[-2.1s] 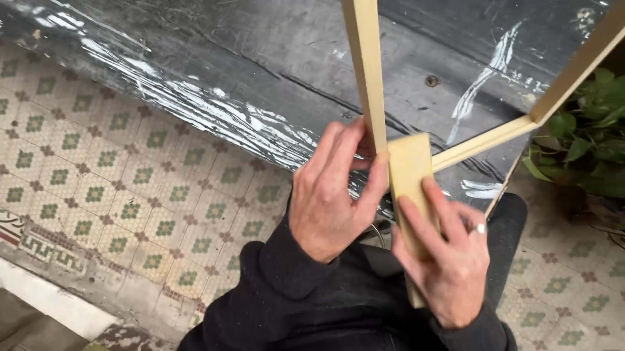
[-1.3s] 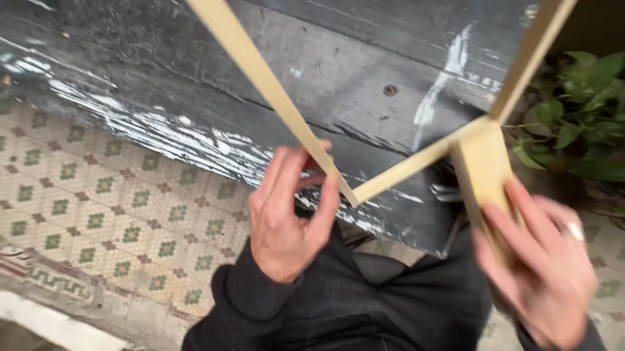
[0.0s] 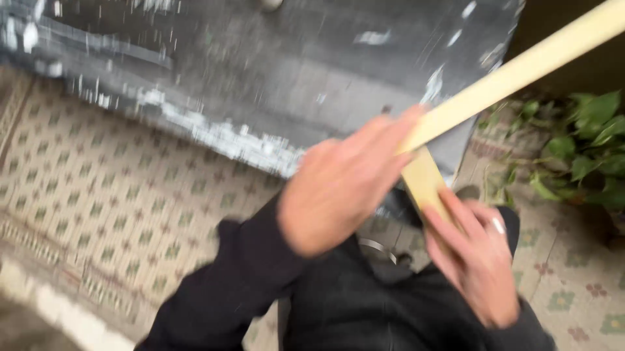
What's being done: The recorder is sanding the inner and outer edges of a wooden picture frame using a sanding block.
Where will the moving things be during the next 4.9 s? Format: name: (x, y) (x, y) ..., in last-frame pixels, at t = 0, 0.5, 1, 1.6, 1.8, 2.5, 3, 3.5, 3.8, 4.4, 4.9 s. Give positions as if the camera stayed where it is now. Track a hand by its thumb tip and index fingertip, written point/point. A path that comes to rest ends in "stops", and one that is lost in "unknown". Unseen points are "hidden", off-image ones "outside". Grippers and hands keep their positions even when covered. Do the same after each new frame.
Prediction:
wooden picture frame: (508, 80) (411, 138) (411, 137) (415, 141) (413, 143) (425, 134) (433, 129) (447, 132) (453, 140) (458, 135) (458, 137)
sanding block: (436, 207) (386, 186) (382, 191) (385, 188) (401, 191) (374, 197) (408, 174) (426, 178) (450, 172) (462, 166) (432, 176)
left hand: (406, 161)/(418, 102) (357, 187)/(325, 116) (339, 185)/(331, 164) (342, 187)/(333, 163) (341, 184)/(332, 164) (344, 187)/(334, 165) (344, 187)/(334, 165) (346, 190)/(344, 169) (346, 193)/(345, 171) (349, 192)/(345, 175) (351, 187)/(347, 169)
right hand: (431, 243)/(430, 213) (376, 208)/(369, 182) (374, 214)/(359, 181) (377, 215)/(366, 186) (386, 215)/(372, 183) (376, 224)/(364, 189) (398, 208)/(385, 176) (415, 204)/(401, 168) (432, 200)/(418, 168) (450, 194)/(432, 163) (456, 199)/(429, 162)

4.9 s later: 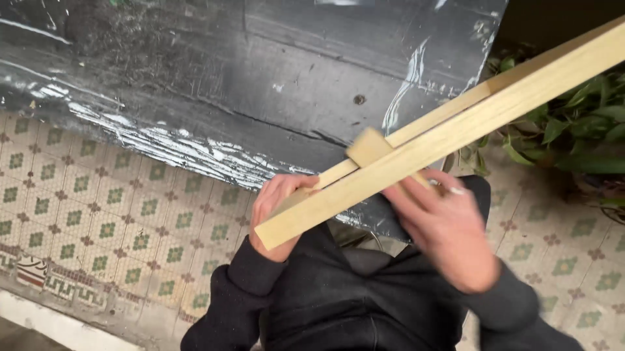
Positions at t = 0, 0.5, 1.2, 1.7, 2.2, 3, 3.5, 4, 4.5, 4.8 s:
wooden picture frame: (439, 137) (437, 138) (444, 134) (435, 118) (386, 90) (363, 78) (362, 80) (363, 77) (356, 82) (365, 85)
sanding block: (410, 185) (466, 148) (470, 168) (476, 143) (478, 134) (485, 125) (503, 119) (480, 145) (389, 182) (375, 195)
left hand: (318, 198)/(312, 178) (319, 201)/(314, 182) (312, 197)/(317, 180) (309, 197)/(311, 179) (302, 198)/(303, 183) (299, 188)/(297, 180) (298, 189)/(299, 178) (299, 183)/(299, 173) (297, 178)/(291, 163) (301, 180)/(296, 163)
right hand: (436, 209)/(407, 172) (442, 181)/(436, 153) (475, 172)/(449, 142) (465, 168)/(449, 125) (464, 164)/(450, 129) (474, 156)/(455, 122) (474, 148)/(457, 120) (461, 163)/(443, 134) (408, 195)/(386, 165) (402, 214)/(377, 183)

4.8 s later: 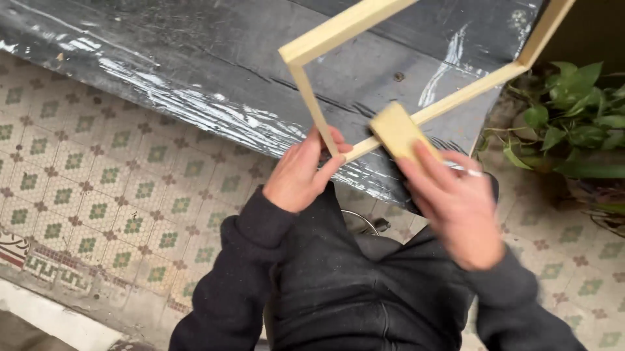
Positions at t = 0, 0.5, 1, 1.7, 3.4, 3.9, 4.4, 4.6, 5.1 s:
wooden picture frame: (420, 59) (419, 68) (411, 71) (408, 71) (405, 57) (379, 115) (453, 123) (443, 121) (434, 116)
sanding block: (422, 168) (407, 156) (421, 159) (372, 187) hidden (499, 230) (488, 246) (466, 237) (453, 234)
left hand: (343, 152)/(338, 136) (340, 162)/(331, 125) (338, 152)/(326, 121) (340, 151)/(329, 122) (334, 161)/(329, 132) (342, 222)/(338, 217) (430, 255)/(462, 239) (435, 246)/(457, 232) (441, 234)/(461, 204)
right hand: (447, 188)/(428, 154) (405, 185)/(392, 154) (401, 188)/(387, 157) (370, 202)/(362, 175) unknown

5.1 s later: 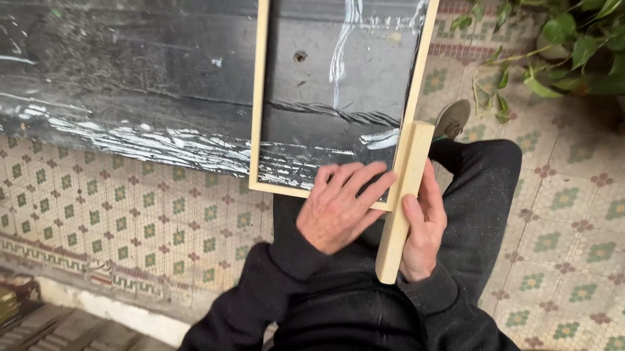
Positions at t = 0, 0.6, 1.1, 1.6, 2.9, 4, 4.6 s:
wooden picture frame: (339, 83) (333, 90) (336, 82) (326, 92) (333, 73) (331, 83) (329, 75)
sanding block: (405, 202) (404, 193) (409, 156) (399, 192) (403, 109) (412, 126) (389, 197)
left hand: (380, 208)/(387, 174) (378, 209)/(392, 158) (378, 209)/(389, 156) (372, 210)/(389, 160) (365, 203)/(379, 155) (371, 215)/(384, 137) (372, 219)/(387, 133)
right hand: (410, 194)/(424, 158) (403, 175)/(428, 135) (402, 169)/(426, 126) (403, 159)/(429, 114) (400, 119)/(428, 73) (400, 136)/(431, 93) (398, 154)/(428, 105)

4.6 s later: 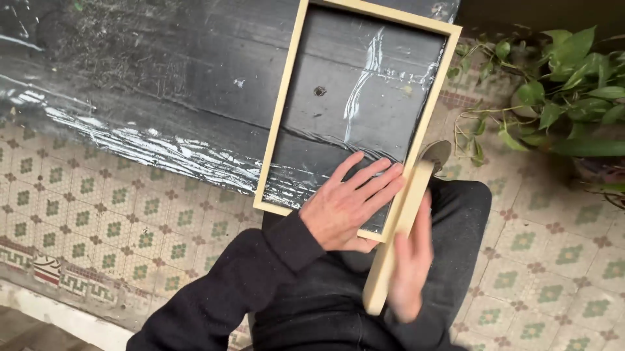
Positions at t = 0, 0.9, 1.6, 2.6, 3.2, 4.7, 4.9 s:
sanding block: (398, 236) (464, 50) (436, 154) (456, 38) (444, 64) (429, 130) (404, 193)
left hand: (375, 253)/(402, 177) (375, 249)/(403, 183) (371, 241)/(396, 177) (368, 243)/(395, 175) (367, 238)/(399, 168) (364, 241)/(392, 169) (365, 242)/(391, 171)
right hand: (412, 198)/(441, 157) (460, 70)/(482, 35) (436, 138)/(459, 100) (453, 48)/(484, 4) (456, 40)/(454, 29) (424, 127)/(459, 92) (401, 186)/(432, 150)

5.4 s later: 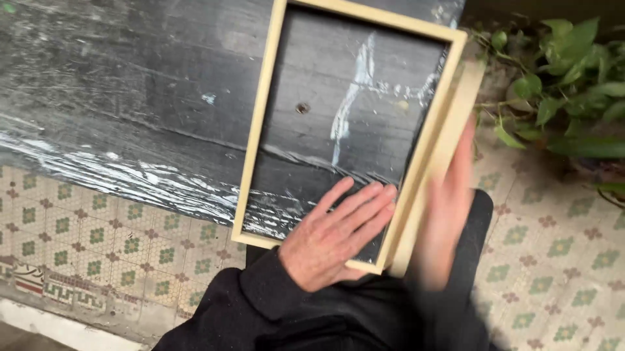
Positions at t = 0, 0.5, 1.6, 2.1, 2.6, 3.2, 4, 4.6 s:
wooden picture frame: (346, 135) (344, 141) (338, 154) (339, 137) (351, 145) (327, 151) (339, 144) (317, 190)
sanding block: (437, 168) (443, 118) (391, 268) (376, 286) (513, 115) (426, 243) (459, 269) (451, 294)
left hand: (361, 285)/(390, 207) (357, 284)/(388, 207) (357, 284)/(386, 208) (356, 282)/(383, 207) (359, 285)/(388, 206) (352, 267)/(383, 234) (390, 47)/outside (201, 156)/(192, 148)
right hand: (432, 170)/(465, 128) (438, 127)/(479, 85) (389, 247)/(420, 211) (375, 269)/(397, 230) (526, 81)/(550, 51) (435, 240)/(445, 219) (472, 264)/(483, 234) (477, 301)/(479, 240)

